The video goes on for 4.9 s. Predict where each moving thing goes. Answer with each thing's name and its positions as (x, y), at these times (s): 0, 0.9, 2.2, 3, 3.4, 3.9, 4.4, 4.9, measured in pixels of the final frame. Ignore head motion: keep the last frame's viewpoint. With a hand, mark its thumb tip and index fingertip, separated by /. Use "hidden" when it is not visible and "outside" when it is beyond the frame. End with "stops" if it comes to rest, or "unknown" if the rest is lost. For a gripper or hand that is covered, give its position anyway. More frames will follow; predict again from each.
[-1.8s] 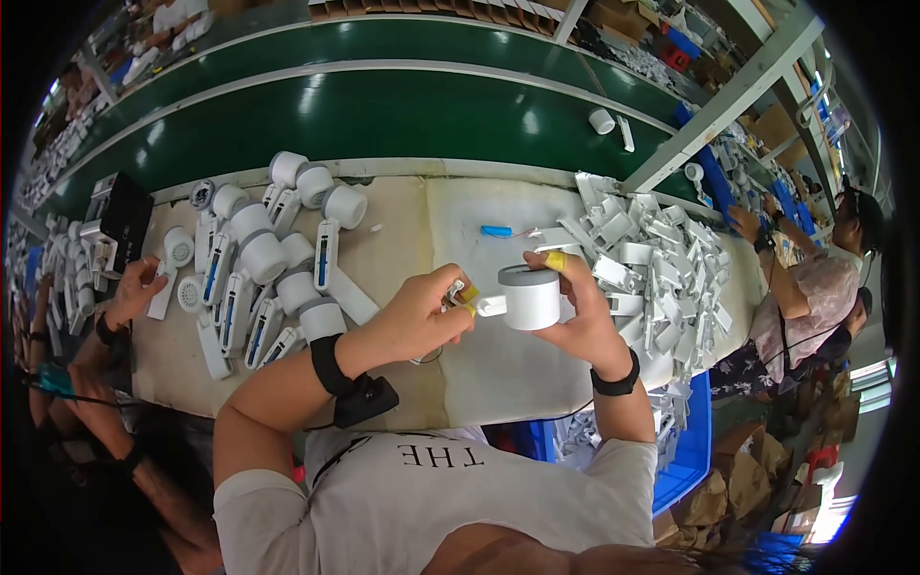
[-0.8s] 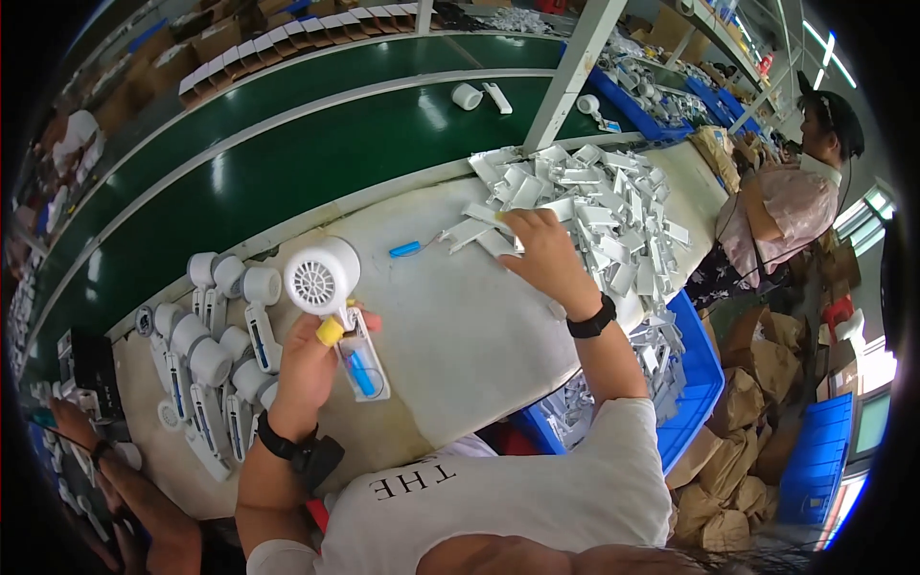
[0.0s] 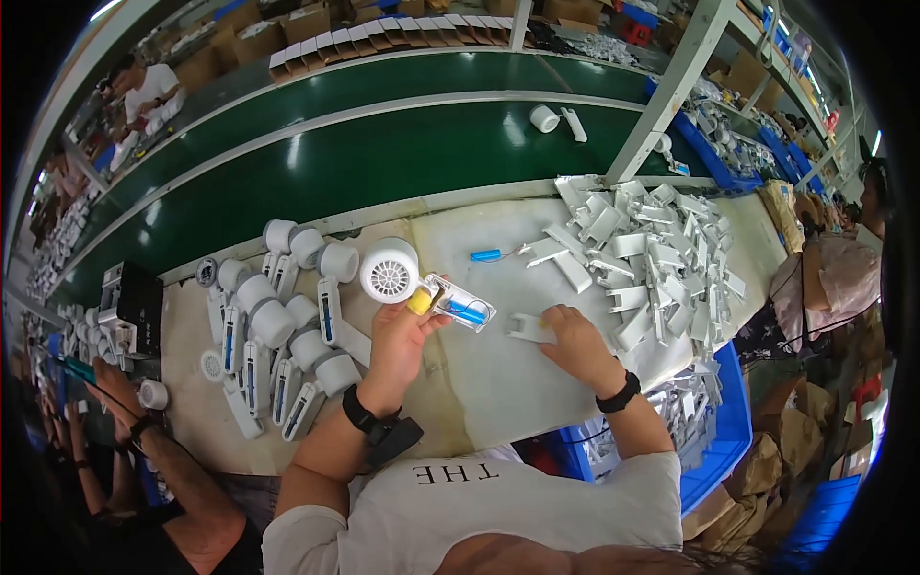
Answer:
white handheld fan: (410, 285) (388, 291) (192, 351) (189, 340) hidden hidden hidden hidden
white handheld fan: (551, 121) (551, 121) (530, 127) (451, 308) (467, 325) (470, 313) (491, 307) (482, 322)
white plastic handle cover: (530, 329) (438, 307) hidden (186, 373) hidden hidden hidden hidden
left hand: (420, 295)/(432, 278) (415, 299)/(411, 280) (185, 373)/(175, 356) (437, 285)/(468, 296) (432, 295)/(472, 315) (423, 293)/(457, 303) (443, 322)/(452, 314) (455, 343)/(451, 319)
right hand: (547, 344)/(543, 317) (458, 319)/(456, 276) (539, 143)/(557, 128) (469, 368)/(449, 358) (495, 354)/(490, 283) (486, 352)/(492, 274) (513, 321)/(523, 271) (508, 339)/(496, 282)

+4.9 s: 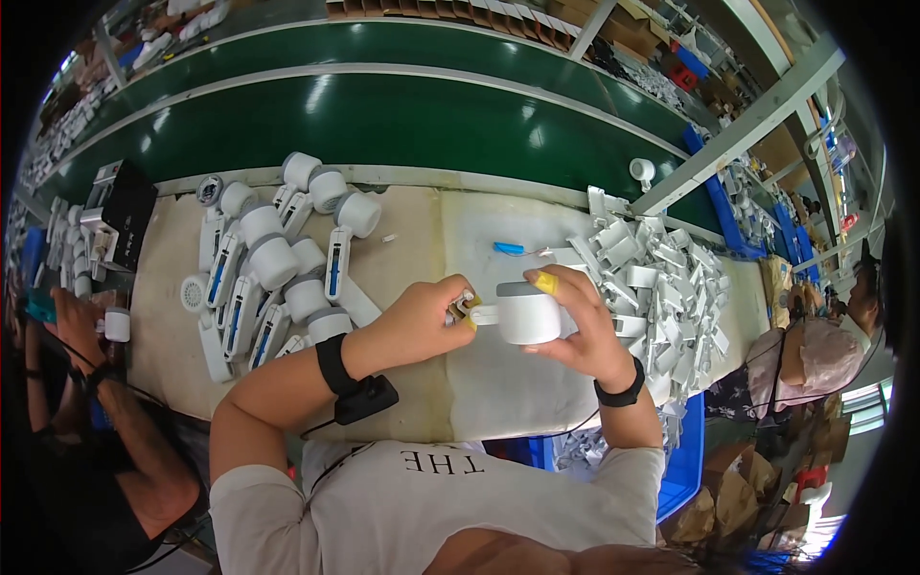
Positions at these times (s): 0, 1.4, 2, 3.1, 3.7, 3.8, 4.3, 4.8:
white handheld fan: (509, 315) (512, 267) (498, 262) (420, 271) (161, 162) (143, 213) (152, 227) (172, 252)
white handheld fan: (643, 174) (643, 174) (643, 174) (643, 174) (643, 174) (612, 151) (582, 141) (530, 188)
white plastic handle cover: hidden hidden (627, 309) (491, 331) hidden hidden hidden (165, 293)
left hand: (468, 328)/(469, 303) (448, 292)/(461, 293) (463, 279)/(474, 260) (458, 280)/(469, 251) (164, 187)/(154, 178) (143, 232)/(138, 225) (222, 207)/(219, 178) (456, 239)/(461, 228)
right hand: (527, 337)/(537, 278) (514, 303)/(510, 279) (591, 322)/(608, 287) (502, 328)/(510, 329) (554, 192)/(558, 180) (577, 177)/(586, 166) (572, 148)/(587, 137) (451, 272)/(500, 205)

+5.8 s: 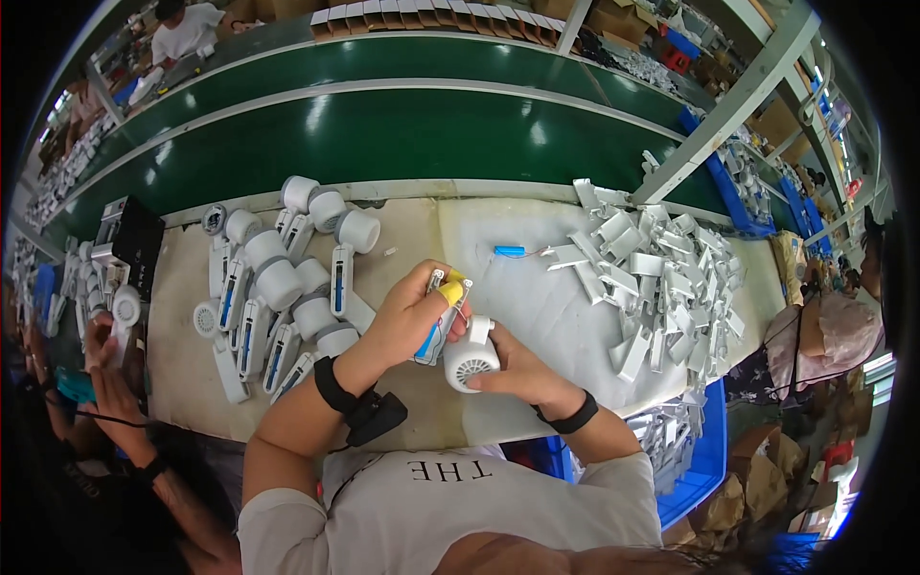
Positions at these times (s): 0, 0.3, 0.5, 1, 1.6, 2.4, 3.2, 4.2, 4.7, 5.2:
white handheld fan: (463, 342) (506, 309) (504, 308) (505, 315) (494, 330) (444, 277) (418, 286) (370, 252) (164, 263) (174, 276)
white handheld fan: hidden hidden hidden hidden (654, 174) (654, 174) (654, 174) (654, 174) (595, 151) (574, 159)
white plastic handle cover: hidden hidden hidden hidden hidden (617, 319) (442, 307) (413, 311) (292, 313) (172, 311)
left hand: (454, 291)/(459, 288) (463, 317)/(467, 309) (467, 328)/(467, 310) (467, 332)/(463, 307) (459, 355)/(453, 342) (447, 294)/(462, 282) (433, 300)/(438, 279) (388, 272)/(390, 253) (163, 280)/(157, 277) (282, 230)/(279, 189)
right hand: (469, 386)/(464, 322) (519, 320)/(531, 289) (518, 320)/(531, 292) (525, 339)/(534, 277) (491, 345)/(483, 293) (606, 333)/(632, 306) (456, 323)/(471, 280) (425, 352)/(439, 342) (573, 173)/(585, 154) (577, 162)/(584, 150)

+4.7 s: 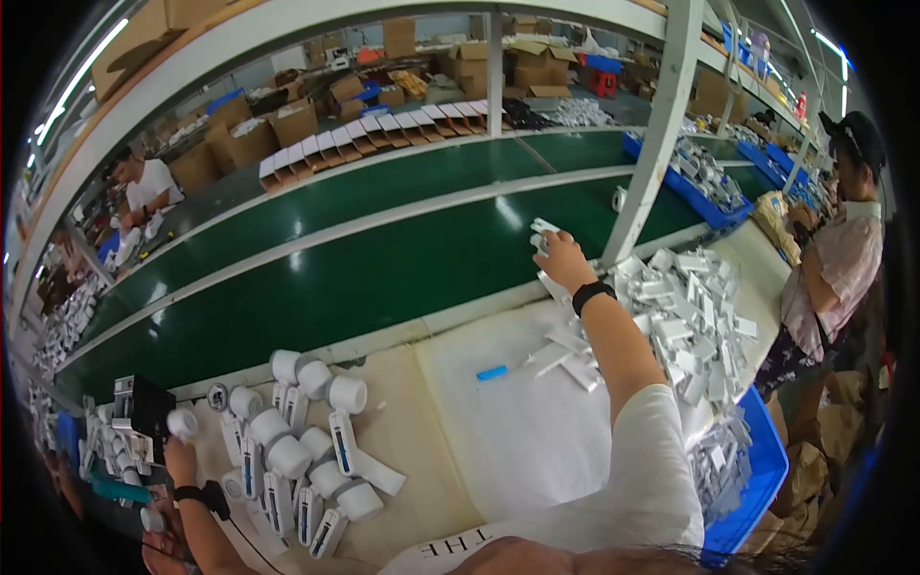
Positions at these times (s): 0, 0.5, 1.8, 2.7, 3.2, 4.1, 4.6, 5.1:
white handheld fan: (183, 430) (194, 445) stops
white handheld fan: (546, 237) (532, 249) (448, 486) (479, 461) (481, 453) (476, 459) (432, 439) (419, 425)
white plastic handle cover: (299, 472) (199, 475) stops
white plastic handle cover: hidden hidden hidden hidden hidden hidden (590, 351) (511, 413)
left hand: (185, 444)/(179, 442) (278, 404)/(265, 368) (364, 439)/(420, 444) (441, 459)/(451, 435) (456, 461)/(454, 453) (464, 482)/(454, 465) (416, 448)/(431, 438) (434, 432)/(440, 408)
right hand: (536, 262)/(542, 238) (537, 247)/(541, 232) (503, 458)/(467, 405) (515, 466)/(501, 401) (512, 450)/(504, 401) (482, 455)/(466, 409) (591, 357)/(582, 330) (504, 434)/(492, 386)

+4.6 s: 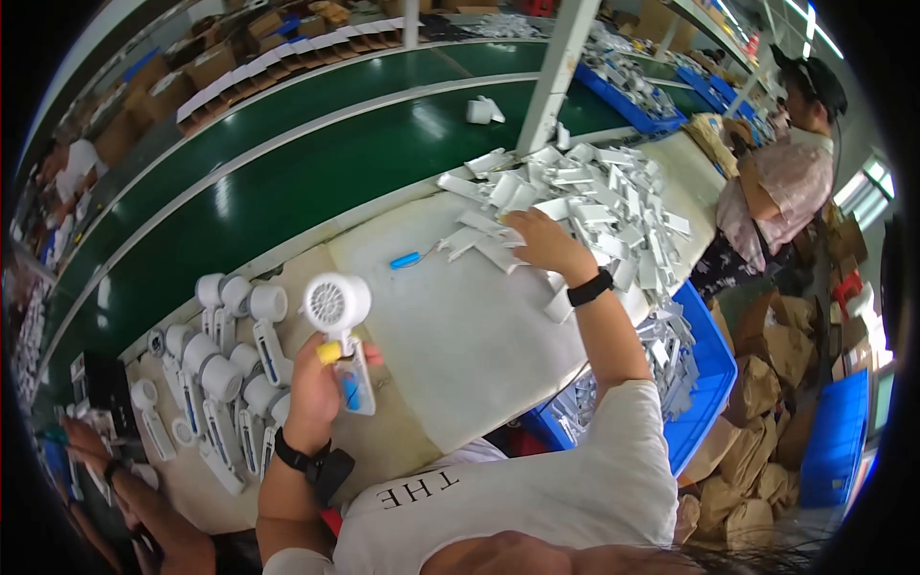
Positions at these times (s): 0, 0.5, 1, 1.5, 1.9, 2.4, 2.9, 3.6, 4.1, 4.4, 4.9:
white handheld fan: (342, 322) (337, 311) (327, 328) (283, 337) (178, 344) (168, 431) (167, 415) stops
white handheld fan: (483, 111) (483, 111) (483, 111) (483, 111) (483, 111) (446, 113) (347, 214) (373, 356) (378, 332) (374, 344) (371, 356)
white plastic handle cover: (512, 236) (428, 294) (395, 322) (355, 354) (219, 361) (192, 415) (179, 448) stops
left hand: (336, 342)/(352, 332) (354, 325)/(359, 300) (351, 327)/(346, 309) (311, 344)/(308, 315) (197, 353)/(184, 335) (164, 443)/(162, 446) (245, 301)/(269, 277) (341, 324)/(370, 316) (381, 348)/(387, 343) (382, 350)/(386, 346) (389, 357)/(380, 343)
right hand: (515, 244)/(503, 217) (424, 319)/(405, 268) (371, 332)/(358, 283) (376, 365)/(386, 354) (392, 295)/(388, 274) (432, 129)/(442, 112) (394, 206)/(364, 182) (450, 366)/(428, 297) (445, 324)/(429, 246) (445, 345)/(425, 264) (450, 357)/(416, 292)

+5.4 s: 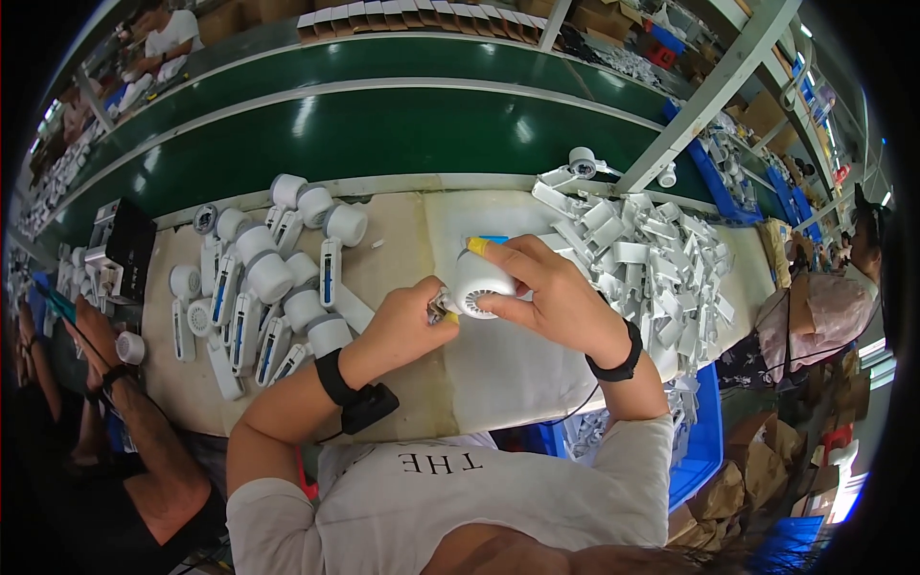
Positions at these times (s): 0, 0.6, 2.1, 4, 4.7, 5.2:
white handheld fan: (471, 290) (479, 269) (471, 279) (442, 263) (385, 252) (368, 238)
white plastic handle cover: hidden hidden hidden (463, 290) (428, 287) (416, 294)
left hand: (453, 325)/(443, 303) (439, 303)/(437, 297) (440, 323)/(437, 300) (425, 278)/(431, 257) (384, 265)/(389, 241) (381, 268)/(387, 246)
right hand: (489, 310)/(483, 249) (490, 286)/(474, 230) (476, 280)/(464, 237) (480, 315)/(488, 267) (454, 300)/(444, 294) (427, 321)/(446, 318)

